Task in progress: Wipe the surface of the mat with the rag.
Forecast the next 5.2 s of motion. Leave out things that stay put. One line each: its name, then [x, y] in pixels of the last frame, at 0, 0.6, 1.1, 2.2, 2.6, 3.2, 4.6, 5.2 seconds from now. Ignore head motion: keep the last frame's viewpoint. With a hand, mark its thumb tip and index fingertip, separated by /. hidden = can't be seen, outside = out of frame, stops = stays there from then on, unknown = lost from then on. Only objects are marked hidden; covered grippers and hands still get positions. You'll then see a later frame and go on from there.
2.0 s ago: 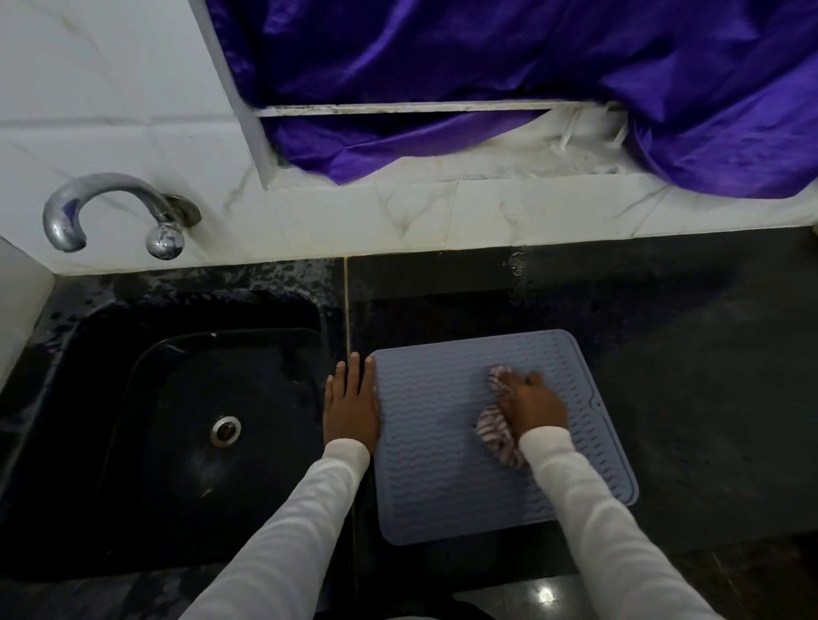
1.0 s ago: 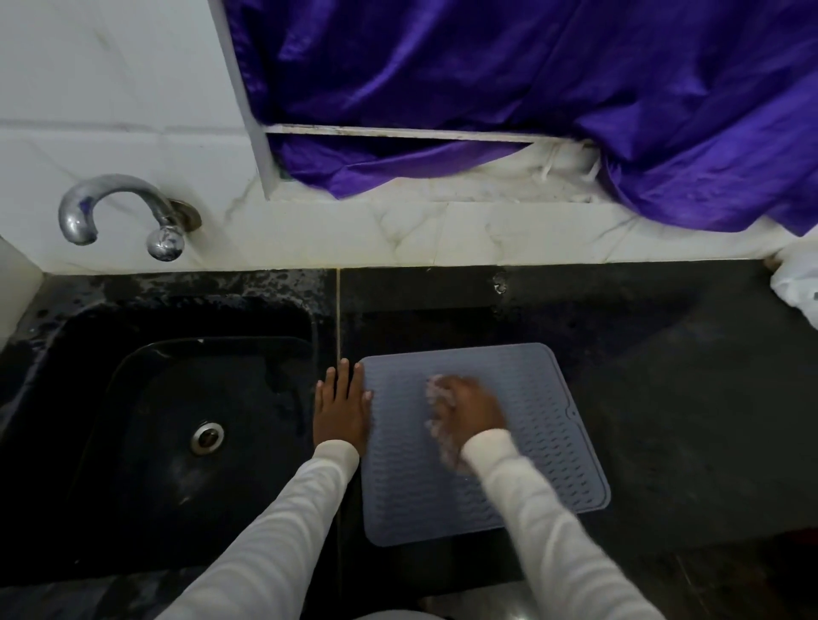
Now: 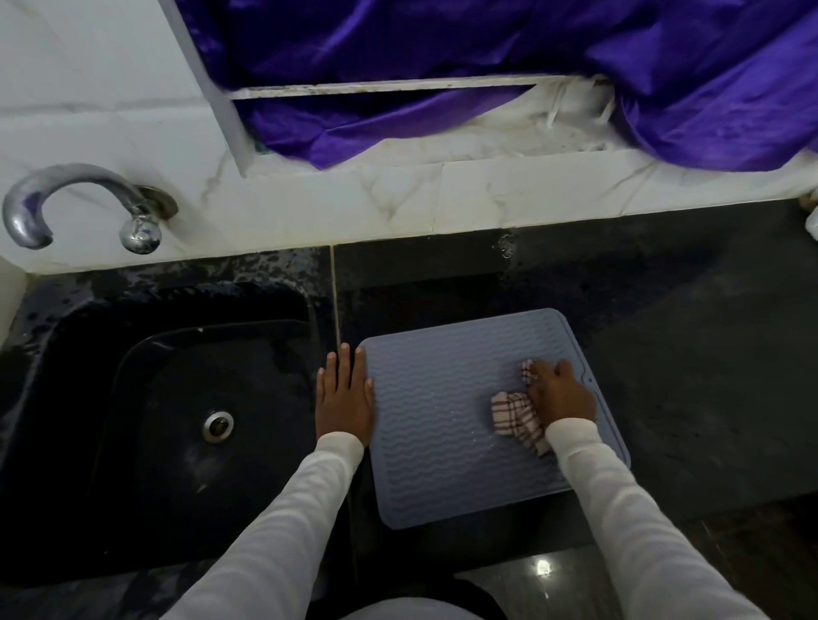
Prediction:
plaid rag: [521, 413] [568, 401] [589, 486] [509, 412] [566, 396] [458, 421] [569, 391] [417, 443]
right hand: [537, 380]/[537, 372] [588, 364]/[589, 355] [536, 416]/[533, 409] [518, 376]/[518, 363] [575, 353]/[581, 352] [406, 411]/[399, 379] [571, 361]/[579, 352] [382, 404]/[386, 388]

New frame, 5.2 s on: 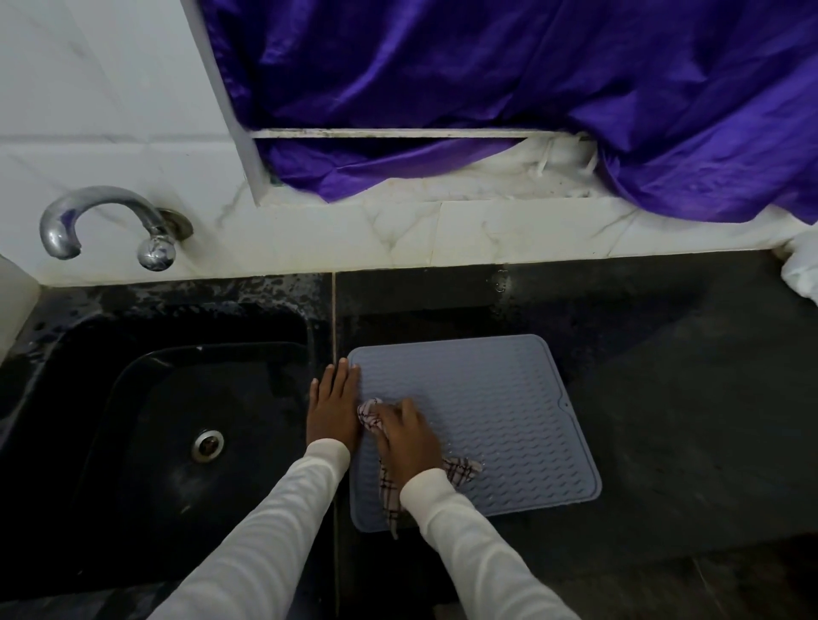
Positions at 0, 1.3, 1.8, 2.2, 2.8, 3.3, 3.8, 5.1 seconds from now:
plaid rag: [406, 465] [545, 433] [402, 440] [415, 463] [529, 441] [553, 438] [455, 461] [422, 439]
right hand: [374, 424]/[378, 410] [555, 402]/[566, 395] [385, 426]/[390, 416] [377, 475]/[378, 438] [541, 412]/[550, 405] [558, 400]/[573, 398] [440, 433]/[433, 408] [435, 435]/[432, 409]

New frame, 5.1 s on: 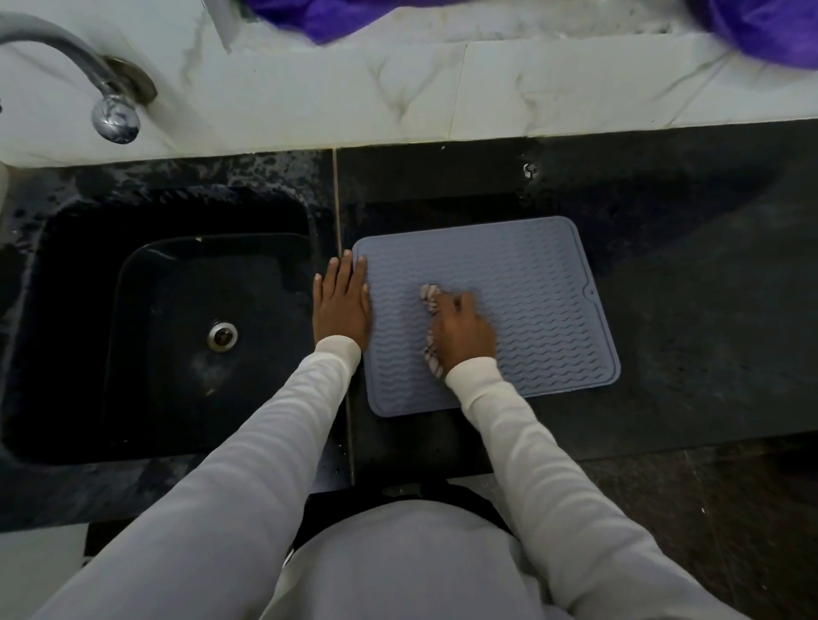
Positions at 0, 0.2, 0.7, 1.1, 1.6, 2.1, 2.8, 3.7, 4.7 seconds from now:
plaid rag: [435, 335] [483, 345] [562, 330] [598, 332] [470, 352] [497, 350] [586, 323] [456, 378] [584, 337]
left hand: [362, 286]/[357, 257] [361, 286]/[357, 258] [361, 286]/[357, 257] [362, 286]/[356, 258] [361, 286]/[357, 257] [363, 286]/[356, 258] [361, 286]/[357, 258] [362, 311]/[352, 280] [366, 310]/[361, 281]
right hand: [448, 332]/[446, 305] [504, 317]/[509, 302] [591, 295]/[601, 287] [625, 294]/[629, 264] [404, 346]/[399, 330] [447, 346]/[438, 326] [602, 311]/[605, 304] [402, 387]/[399, 352] [594, 308]/[602, 306]

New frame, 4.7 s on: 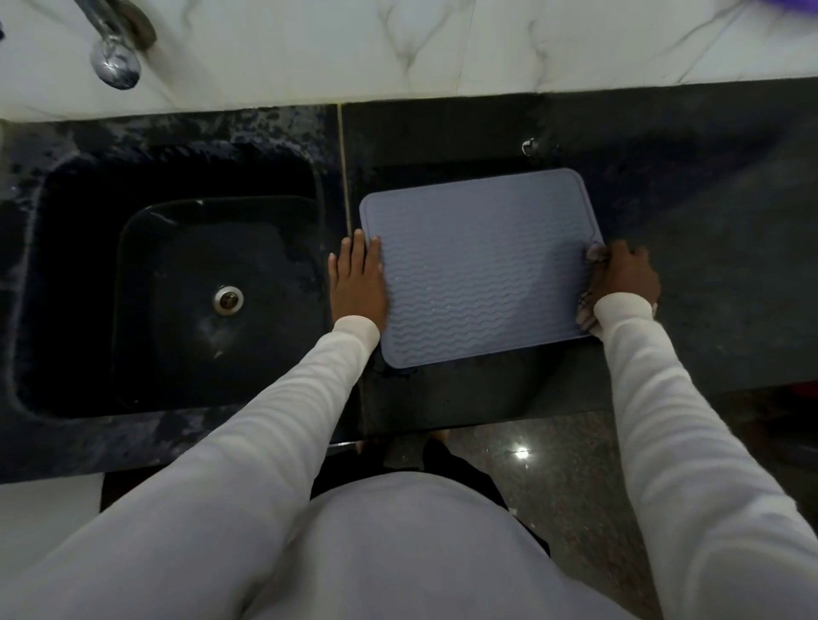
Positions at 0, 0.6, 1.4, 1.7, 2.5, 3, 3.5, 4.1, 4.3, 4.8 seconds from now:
plaid rag: [592, 291] [462, 332] [580, 303] [599, 300] [453, 343] [434, 333] [610, 309] [551, 302] [427, 297] [455, 296]
right hand: [602, 262]/[610, 261] [414, 326]/[413, 313] [585, 278]/[592, 276] [605, 265]/[618, 269] [413, 316]/[413, 304] [431, 309]/[440, 298] [614, 274]/[635, 275] [548, 259]/[559, 257] [423, 269]/[424, 257] [466, 277]/[467, 263]

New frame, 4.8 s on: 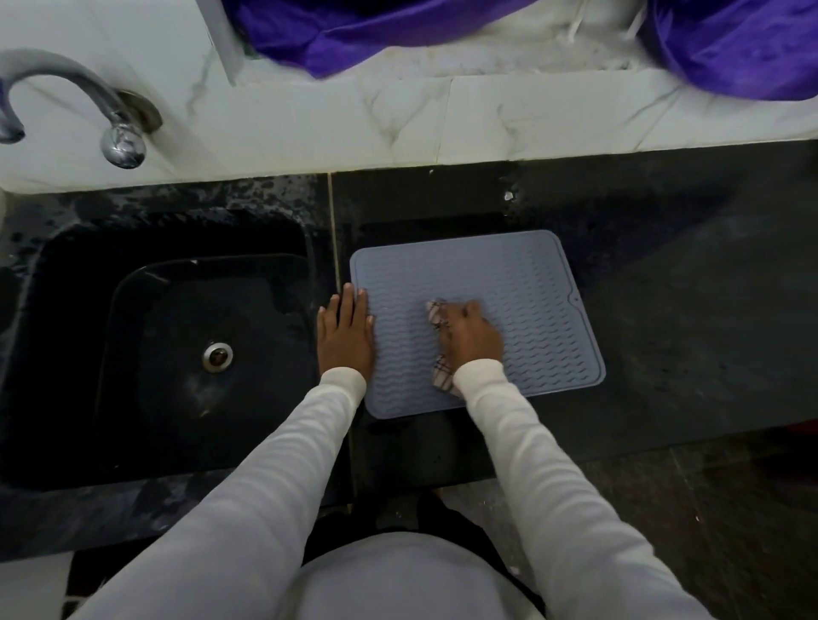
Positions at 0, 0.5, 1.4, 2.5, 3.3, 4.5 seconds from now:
plaid rag: [442, 350] [583, 336] [392, 409] [587, 362] [440, 389] [589, 361]
left hand: [367, 318]/[358, 291] [367, 316]/[358, 289] [362, 318]/[359, 295] [364, 325]/[360, 296] [377, 331]/[362, 305] [380, 338]/[367, 308]
right hand: [452, 331]/[452, 318] [587, 298]/[599, 301] [388, 384]/[392, 372] [596, 326]/[607, 324] [436, 344]/[441, 339] [597, 326]/[612, 325]

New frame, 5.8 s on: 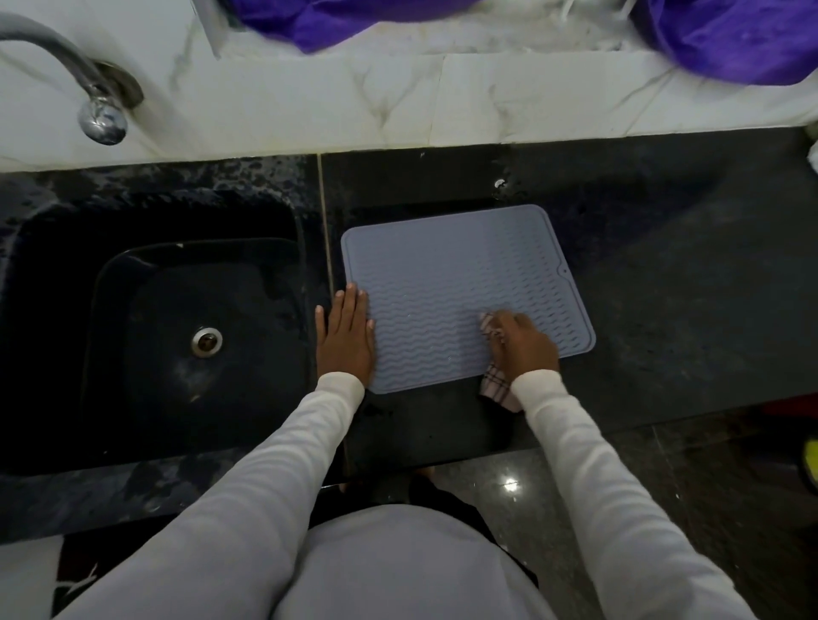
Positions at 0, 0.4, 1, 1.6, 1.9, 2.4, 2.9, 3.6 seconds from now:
plaid rag: [497, 368] [589, 350] [520, 340] [442, 352] [524, 335] [565, 332] [403, 403] [543, 366]
right hand: [496, 339]/[500, 324] [591, 314]/[603, 311] [521, 303]/[526, 296] [452, 337]/[452, 320] [537, 302]/[544, 296] [571, 292]/[584, 290] [385, 382]/[388, 368] [545, 334]/[562, 327]

